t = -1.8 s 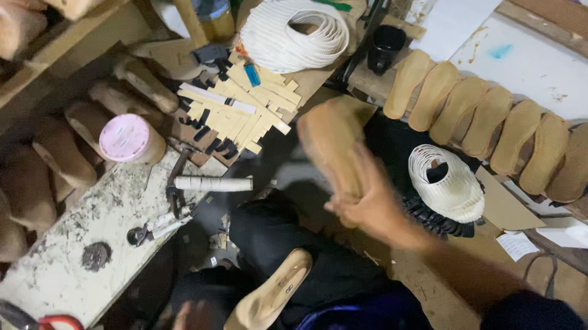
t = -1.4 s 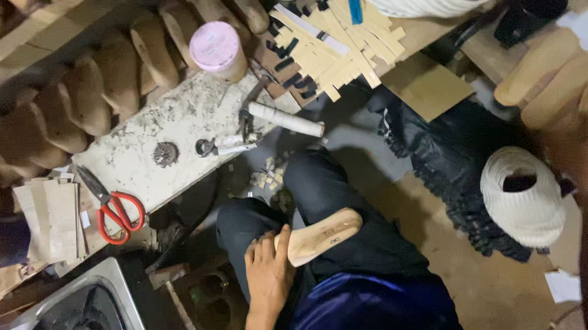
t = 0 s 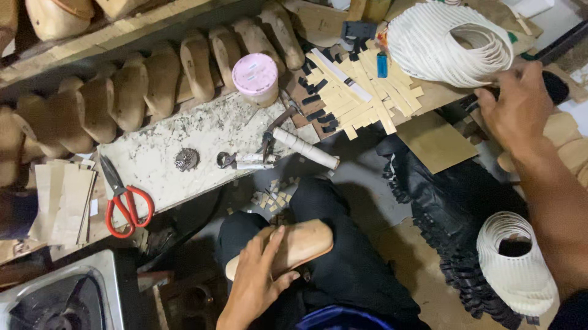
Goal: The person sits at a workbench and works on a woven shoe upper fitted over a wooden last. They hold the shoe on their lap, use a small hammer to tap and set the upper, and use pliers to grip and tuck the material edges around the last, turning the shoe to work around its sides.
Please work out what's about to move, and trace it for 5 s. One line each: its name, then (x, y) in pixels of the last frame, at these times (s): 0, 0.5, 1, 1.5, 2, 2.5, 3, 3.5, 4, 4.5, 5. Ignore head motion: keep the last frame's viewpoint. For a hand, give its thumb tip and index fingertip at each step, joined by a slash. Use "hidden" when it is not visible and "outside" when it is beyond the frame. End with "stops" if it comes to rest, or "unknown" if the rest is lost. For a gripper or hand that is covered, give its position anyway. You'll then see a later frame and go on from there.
wooden shoe last with insole, marked 8: (287, 248) (287, 256) (272, 249) (272, 249) (272, 249) (272, 249) (272, 249) (272, 249) (286, 249) stops
white woven shoe upper: (450, 44) (521, 27) (285, 219) (275, 224) (272, 229) (265, 244) (278, 259) (276, 259) (281, 255) stops
left hand: (295, 279)/(286, 228) (287, 259)/(275, 227) (264, 235)/(268, 208) (266, 239)/(270, 232) (263, 244)/(260, 241) (268, 286)/(266, 278) (247, 289)/(248, 269) (248, 287)/(251, 281) (241, 278)/(243, 282) (237, 271)/(235, 273) (228, 269)/(229, 271)
right hand: (476, 86)/(493, 72) (509, 72)/(520, 61) (330, 242)/(328, 224) (308, 230)/(316, 238) (306, 230)/(308, 232) (320, 265)/(314, 250) (353, 268)/(338, 262) (346, 258)/(330, 241) (335, 249)/(327, 223) (332, 249)/(334, 233) (338, 242)/(335, 228)

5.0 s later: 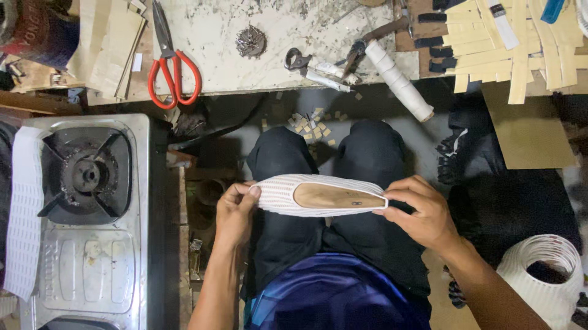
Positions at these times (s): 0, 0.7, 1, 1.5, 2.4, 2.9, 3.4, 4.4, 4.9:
wooden shoe last with insole, marked 8: (329, 196) (327, 212) (332, 208) (325, 198) (328, 175) (326, 180) (328, 183) (323, 239) (319, 224)
white woven shoe upper: (315, 195) (313, 214) (316, 203) (314, 201) (315, 183) (314, 187) (316, 188) (327, 245) (313, 218)
left hand: (256, 188)/(256, 190) (249, 204)/(247, 205) (254, 205)/(252, 205) (248, 198)/(247, 200) (248, 195)/(246, 198) (244, 198)/(242, 200) (244, 201)/(243, 202) (263, 202)/(262, 206) (305, 211)/(315, 201)
right hand: (382, 211)/(386, 196) (370, 231)/(373, 204) (382, 214)/(379, 199) (394, 212)/(393, 190) (319, 216)/(309, 205) (344, 212)/(333, 188) (372, 203)/(364, 193) (374, 271)/(381, 192) (338, 276)/(328, 209)

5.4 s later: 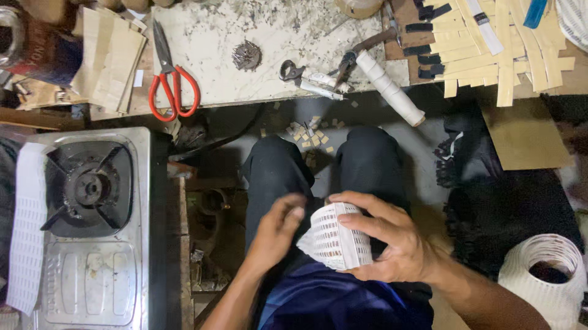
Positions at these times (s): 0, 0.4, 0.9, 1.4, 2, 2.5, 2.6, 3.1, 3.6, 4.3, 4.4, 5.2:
wooden shoe last with insole, marked 8: (338, 237) (336, 273) (334, 285) (335, 279) (334, 275) (334, 269) (334, 269) (331, 257) (325, 240) (323, 231) (323, 235) (338, 261)
white woven shoe upper: (336, 237) (338, 290) (340, 299) (341, 294) (341, 292) (340, 288) (341, 287) (336, 274) (331, 249) (328, 242) (328, 246) (342, 278)
small metal nail: hidden hidden hidden hidden hidden hidden hidden hidden (259, 52) (266, 63) (276, 90) (349, 260)
left hand: (306, 222)/(307, 206) (344, 304)/(340, 277) (339, 319)/(329, 259) (344, 311)/(330, 249) (342, 297)/(328, 243) (340, 285)/(336, 280) (339, 285)/(335, 279) (336, 285)/(330, 267) (334, 273)/(325, 249) (332, 264)/(325, 241) (333, 266)/(324, 242) (339, 285)/(347, 269)
right hand: (351, 270)/(342, 219) (338, 316)/(340, 285) (353, 326)/(345, 316) outside/(339, 301) (352, 325)/(344, 290) (355, 321)/(347, 286) (357, 320)/(348, 286) (358, 252)/(341, 220) (257, 56)/(254, 49) (263, 63)/(269, 61) (283, 95)/(287, 93) (360, 268)/(361, 261)

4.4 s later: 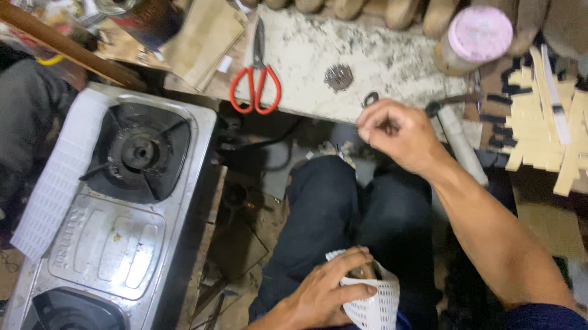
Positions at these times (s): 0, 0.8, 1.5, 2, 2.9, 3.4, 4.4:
wooden shoe last with insole, marked 8: (366, 280) (375, 311) (377, 310) (376, 303) (373, 295) stops
white woven shoe upper: (369, 293) outside outside (379, 325) (375, 310) (375, 310) (374, 306)
hammer with white wrapped handle: (458, 136) (458, 136) (458, 136) (458, 136) (471, 313) outside outside
small metal nail: (358, 127) (395, 317) (398, 316) (394, 309) hidden hidden hidden
left hand: (368, 313)/(370, 289) outside/(389, 324) outside/(396, 326) outside/(393, 319) (363, 321)/(379, 300) (366, 324)/(384, 296) (365, 324)/(382, 292)
right hand: (364, 134)/(368, 133) (405, 328)/(409, 321) (408, 329)/(411, 324) outside/(402, 317) (482, 315)/(487, 290) outside outside

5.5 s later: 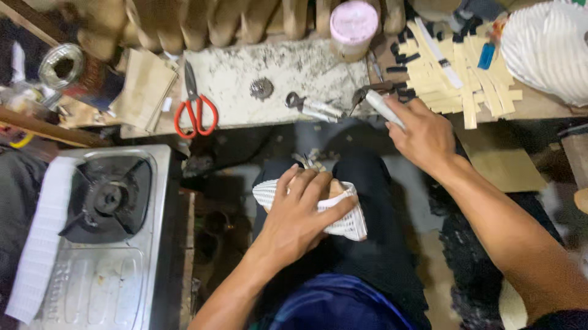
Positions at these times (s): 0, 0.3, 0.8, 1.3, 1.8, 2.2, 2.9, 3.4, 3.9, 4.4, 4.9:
wooden shoe last with insole, marked 8: (314, 202) (312, 208) (323, 230) (320, 233) (318, 232) (322, 227) (331, 216) (343, 221) (337, 220) (342, 221) (352, 210)
white woven shoe upper: (314, 207) (314, 208) (312, 227) (309, 232) (308, 228) (312, 225) (323, 220) (333, 225) (329, 225) (334, 226) (342, 221)
small metal nail: hidden hidden hidden hidden hidden (382, 238) (393, 202) (405, 203) (396, 198) (405, 201) hidden
left hand: (325, 228)/(353, 201) (355, 222)/(381, 199) (273, 210)/(260, 193) (263, 227)/(265, 225) (262, 215)/(259, 216) (255, 211)/(252, 216) (260, 221)/(261, 226) (274, 232)/(272, 236) (267, 234)/(266, 241) (274, 233)/(272, 239) (296, 241)/(293, 246)
right hand: (388, 125)/(385, 97) (381, 129)/(379, 105) (356, 262)/(364, 222) (355, 259)/(362, 228) (355, 259)/(359, 231) (364, 247)/(365, 223) (374, 230)/(369, 210) (326, 261)/(317, 257) (379, 240)/(371, 232) (349, 266)/(356, 261) (331, 241)/(329, 225)

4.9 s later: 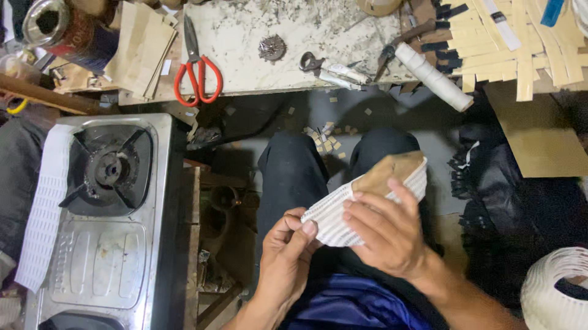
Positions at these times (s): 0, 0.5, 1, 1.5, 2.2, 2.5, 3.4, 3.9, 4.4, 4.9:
wooden shoe last with insole, marked 8: (375, 194) (343, 219) (340, 221) (335, 215) (338, 211) (352, 219) (380, 250) (363, 239) (359, 241) (351, 238)
white woven shoe upper: (363, 206) (343, 218) (340, 218) (336, 213) (340, 210) (355, 216) (385, 238) (369, 232) (366, 232) (354, 230)
pliers with white wrapped handles: (332, 72) (332, 72) (332, 72) (332, 72) (405, 87) (517, 161) (439, 260) (405, 222) (399, 227) (380, 223)
left hand: (309, 225)/(306, 231) (338, 196)/(341, 176) (333, 195)/(332, 176) (326, 188)/(323, 171) (331, 182)/(329, 162) (352, 194)/(348, 172) (387, 252)/(389, 224) (377, 219)/(378, 192) (366, 215)/(376, 191) (358, 197)/(360, 194)
right hand: (348, 227)/(348, 211) (349, 204)/(345, 187) (347, 208)/(347, 188) (335, 100)/(344, 78) (406, 108)/(411, 107) (494, 182)/(476, 106) (436, 270)/(447, 286) (398, 231)/(404, 227) (393, 241)/(404, 245) (380, 239)/(389, 242)

